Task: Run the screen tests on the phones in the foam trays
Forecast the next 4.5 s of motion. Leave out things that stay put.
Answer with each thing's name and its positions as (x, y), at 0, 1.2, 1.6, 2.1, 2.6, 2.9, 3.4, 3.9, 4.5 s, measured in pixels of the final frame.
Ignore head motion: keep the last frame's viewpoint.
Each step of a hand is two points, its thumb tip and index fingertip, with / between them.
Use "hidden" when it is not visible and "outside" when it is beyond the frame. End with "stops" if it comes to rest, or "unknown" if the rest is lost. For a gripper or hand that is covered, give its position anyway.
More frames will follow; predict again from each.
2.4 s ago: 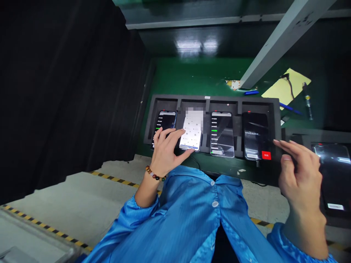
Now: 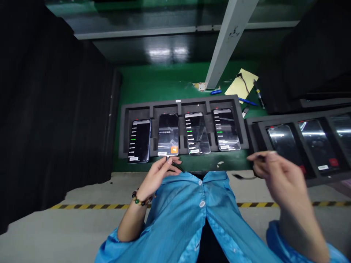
short black cable: (246, 178) (240, 84) stops
short black cable: (169, 160) (166, 161) (170, 160) (174, 161) (173, 163) (173, 161) (174, 160) (173, 162) (180, 173)
left hand: (173, 159)/(178, 159) (168, 158)/(177, 159) (170, 156)/(174, 161) (172, 156)/(173, 160) (172, 156)/(175, 161) (170, 156)/(173, 161) (170, 155)/(172, 159) (171, 155)/(174, 161) (178, 160)/(181, 174)
right hand: (263, 153)/(247, 159) (240, 70)/(254, 68) (216, 164)/(208, 157) (239, 153)/(246, 140) (241, 151)/(246, 138) (238, 151)/(241, 138) (239, 149)/(241, 138) (236, 151)/(239, 139) (221, 174)/(222, 164)

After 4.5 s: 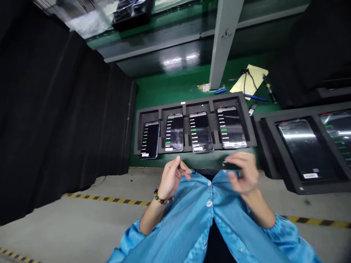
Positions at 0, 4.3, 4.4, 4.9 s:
short black cable: (182, 167) (248, 83) stops
left hand: (181, 155)/(184, 169) (133, 147)/(135, 145) (134, 146)/(133, 141) (146, 134)/(144, 124)
right hand: (224, 170)/(224, 160) (251, 140)/(251, 138) (246, 141)/(247, 137) (235, 129)/(232, 120)

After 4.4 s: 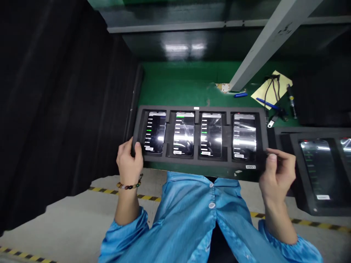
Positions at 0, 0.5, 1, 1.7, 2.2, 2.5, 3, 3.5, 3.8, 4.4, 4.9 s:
left hand: (138, 144)/(135, 137) (153, 132)/(152, 120) (187, 146)/(184, 128) (177, 154)/(177, 138) (156, 153)/(157, 141) (152, 139)/(146, 127) (147, 140)/(138, 129) (147, 147)/(138, 133) (149, 143)/(143, 131) (179, 125)/(177, 113) (179, 138)/(177, 126)
right hand: (270, 157)/(268, 152) (261, 143)/(256, 131) (213, 142)/(211, 128) (223, 155)/(221, 137) (260, 168)/(251, 156) (254, 168)/(246, 153) (223, 168)/(210, 151) (204, 164)/(189, 152) (231, 153)/(224, 141) (207, 121)/(202, 112) (208, 140)/(203, 129)

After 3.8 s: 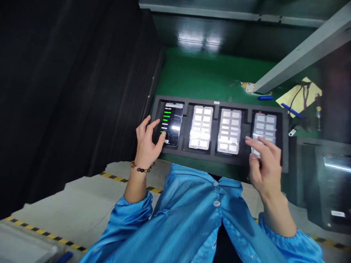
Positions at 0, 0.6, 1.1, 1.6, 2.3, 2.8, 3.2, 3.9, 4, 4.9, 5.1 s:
left hand: (164, 134)/(160, 121) (198, 119)/(197, 106) (197, 132)/(195, 120) (194, 152)/(194, 142) (198, 157)/(200, 150) (194, 154)/(196, 145) (188, 154)/(192, 149) (204, 158)/(210, 149) (203, 155)/(210, 145) (205, 120)/(213, 110) (204, 117)/(212, 108)
right hand: (252, 156)/(246, 142) (228, 120)/(222, 110) (226, 139)/(221, 127) (226, 161)/(220, 149) (232, 163)/(225, 153) (227, 133)/(221, 122) (228, 163)/(220, 151) (244, 164)/(238, 152) (245, 162)/(238, 150) (246, 126)/(241, 115) (244, 124)/(239, 113)

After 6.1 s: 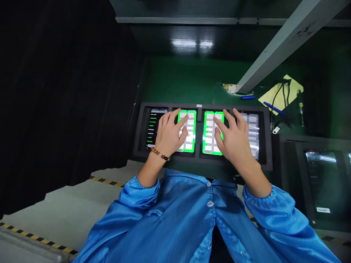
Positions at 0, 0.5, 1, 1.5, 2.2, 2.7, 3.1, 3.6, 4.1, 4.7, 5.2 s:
left hand: (183, 127)/(189, 117) (182, 153)/(188, 143) (177, 153)/(181, 146) (185, 151)/(189, 144) (180, 143)/(182, 134) (179, 141)/(182, 132) (179, 140)/(181, 132) (179, 140)/(181, 132) (188, 140)/(189, 130) (179, 136)/(182, 130) (180, 134)/(182, 125)
right hand: (218, 131)/(213, 119) (219, 157)/(212, 145) (217, 159)/(212, 149) (229, 157)/(224, 147) (228, 149)/(223, 139) (215, 145)/(210, 135) (214, 144)/(209, 133) (224, 155)/(216, 146) (227, 147)/(223, 135) (220, 138)/(215, 128) (208, 136)/(204, 126)

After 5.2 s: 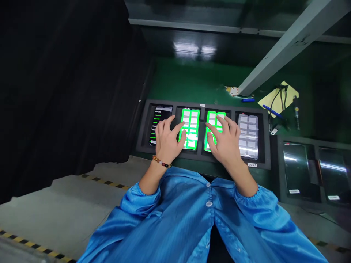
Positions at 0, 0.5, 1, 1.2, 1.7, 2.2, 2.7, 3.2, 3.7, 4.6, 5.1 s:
left hand: (183, 132)/(185, 123) (197, 132)/(198, 123) (198, 125)/(198, 117) (198, 124)/(198, 117) (184, 136)/(186, 129) (185, 132)/(187, 127) stops
right hand: (210, 134)/(207, 125) (226, 129)/(222, 121) (222, 126)/(218, 120) (243, 127)/(239, 120) (244, 127)/(238, 118) (241, 166)/(236, 154) (259, 172)/(254, 155) (260, 144)/(256, 130) (248, 125)/(245, 113) (250, 166)/(246, 149) (250, 163)/(245, 147)

